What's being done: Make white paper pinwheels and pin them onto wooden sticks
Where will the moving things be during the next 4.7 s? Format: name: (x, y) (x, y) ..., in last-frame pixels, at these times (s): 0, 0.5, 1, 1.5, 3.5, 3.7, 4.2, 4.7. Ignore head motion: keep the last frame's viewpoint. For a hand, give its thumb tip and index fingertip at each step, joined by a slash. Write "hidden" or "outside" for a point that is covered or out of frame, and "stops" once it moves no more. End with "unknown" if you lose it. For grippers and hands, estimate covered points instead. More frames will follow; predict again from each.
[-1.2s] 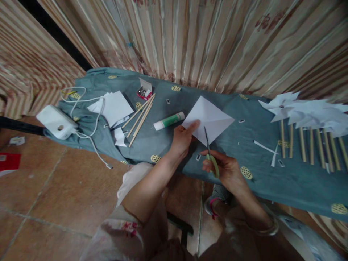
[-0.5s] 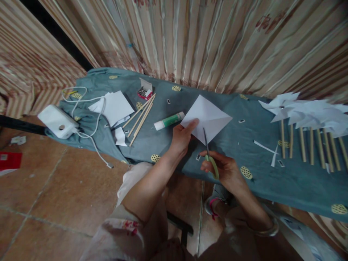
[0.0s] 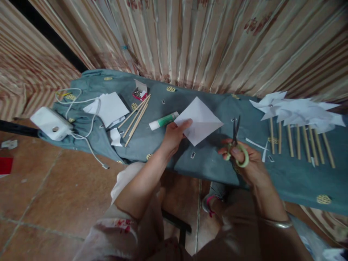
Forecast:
white paper square: (198, 121) (213, 144) (218, 130) (205, 119) (201, 116) (201, 116) (200, 115) (203, 118)
green-handled scissors: (235, 144) (242, 137) (250, 131) (224, 140) (205, 150) stops
left hand: (194, 120)/(192, 121) (213, 139)/(209, 140) (224, 142)/(219, 141) (204, 127)/(201, 130) (198, 125)/(192, 123) (197, 125)/(192, 123) (197, 125)/(192, 124) (199, 127)/(197, 126)
right hand: (229, 149)/(223, 144) (224, 143)/(228, 138) (230, 133)/(236, 133) (215, 142)/(212, 141) (201, 154)/(195, 155) (201, 154)/(195, 155) (198, 155)/(195, 155) (199, 155)/(198, 154)

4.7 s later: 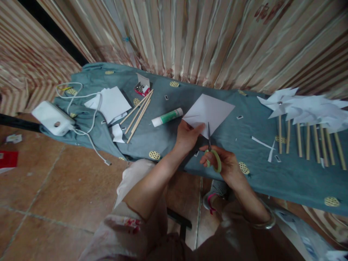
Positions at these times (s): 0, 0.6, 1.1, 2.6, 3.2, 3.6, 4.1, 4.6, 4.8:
white paper square: (208, 115) (210, 116) (209, 116) (207, 115) (219, 124) (228, 141) (227, 136) stops
green-handled scissors: (210, 148) (211, 148) (211, 148) (210, 149) (255, 136) (268, 130) (259, 129) (261, 130) (263, 130)
left hand: (204, 124)/(201, 123) (205, 125)/(201, 128) (205, 126)/(202, 125) (204, 124)/(201, 127) (210, 134)/(210, 133) (214, 146)/(215, 148) (220, 144)/(215, 150) (216, 143)/(214, 151) (214, 142)/(215, 150)
right hand: (204, 154)/(202, 152) (203, 153)/(203, 151) (202, 153)/(203, 151) (201, 156)/(202, 153) (249, 136)/(239, 134) (252, 131)/(248, 128) (236, 133)/(245, 130) (238, 134)/(246, 131) (240, 134)/(248, 131)

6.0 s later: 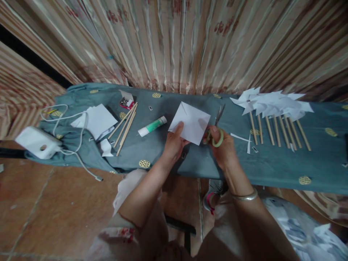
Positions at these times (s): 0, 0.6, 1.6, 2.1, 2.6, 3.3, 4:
white paper square: (190, 123) (179, 120) (181, 121) (182, 122) (183, 123) stops
green-handled scissors: (216, 128) (196, 153) stops
left hand: (185, 121)/(186, 123) (173, 120)/(177, 122) (174, 121)/(179, 122) (175, 121)/(180, 123) (177, 121)/(181, 125) stops
right hand: (210, 128)/(206, 132) (191, 161)/(188, 158) (187, 164)/(188, 158) (188, 163)/(189, 159) stops

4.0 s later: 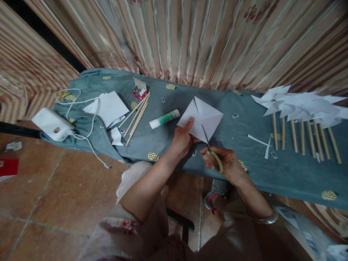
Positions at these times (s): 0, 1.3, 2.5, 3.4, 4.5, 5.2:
white paper square: (200, 120) (216, 142) (204, 118) (207, 120) (208, 122) (210, 124)
green-handled scissors: (210, 150) (246, 138) (214, 156) (216, 156) stops
right hand: (199, 158)/(201, 154) (228, 144)/(232, 139) (212, 160)/(205, 161) (211, 161)/(207, 160) (208, 162)/(207, 159) (208, 162)/(208, 159)

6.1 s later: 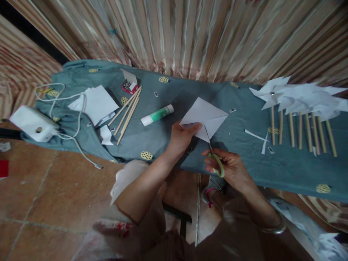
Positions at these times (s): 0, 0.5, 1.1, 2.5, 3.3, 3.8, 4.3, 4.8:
white paper square: (204, 119) (202, 124) (209, 142) stops
green-handled scissors: (212, 152) (239, 147) (238, 143) (233, 135) stops
green and white glue stick: (157, 115) (157, 115) (157, 115) (227, 137) (248, 137) (234, 133) (229, 130) (223, 133)
white glue stick cap: (170, 109) (170, 109) (170, 109) (175, 140) (170, 131) stops
left hand: (202, 125)/(199, 121) (202, 128)/(198, 122) (182, 126)/(186, 120) (188, 141)/(181, 138) (211, 162)/(215, 149) (215, 168)/(216, 148) (213, 166)/(214, 148) (214, 167)/(212, 151)
right hand: (202, 160)/(203, 157) (237, 156)/(239, 149) (241, 148)/(243, 145) (230, 134)/(224, 142) (228, 137)/(233, 140) (216, 137)/(222, 140) (211, 137)/(218, 137) (206, 140)/(213, 140)

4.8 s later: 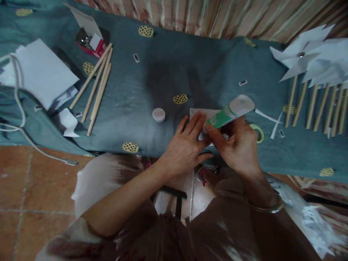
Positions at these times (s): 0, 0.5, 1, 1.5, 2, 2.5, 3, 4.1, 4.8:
green and white glue stick: (228, 115) (236, 117) (239, 112) (235, 116) (238, 113) (232, 116) (239, 112) (249, 114) (224, 117)
white glue stick cap: (158, 115) (158, 115) (158, 115) (158, 115) (158, 115) (158, 115) (158, 115) (166, 109) (191, 119)
left hand: (214, 157)/(212, 138) (211, 157)/(214, 139) (210, 156)/(215, 139) (211, 157)/(214, 140) (211, 157)/(216, 140) (210, 156)/(214, 140) (211, 157)/(216, 139) (174, 116)/(171, 103) (202, 128)/(196, 112)
right hand: (206, 126)/(215, 125) (212, 129)/(219, 129) (215, 122)/(222, 124) (212, 128)/(218, 128) (213, 126)/(220, 126) (210, 129)/(216, 128) (214, 125)/(221, 126) (254, 111)/(242, 117) (233, 117)/(228, 118)

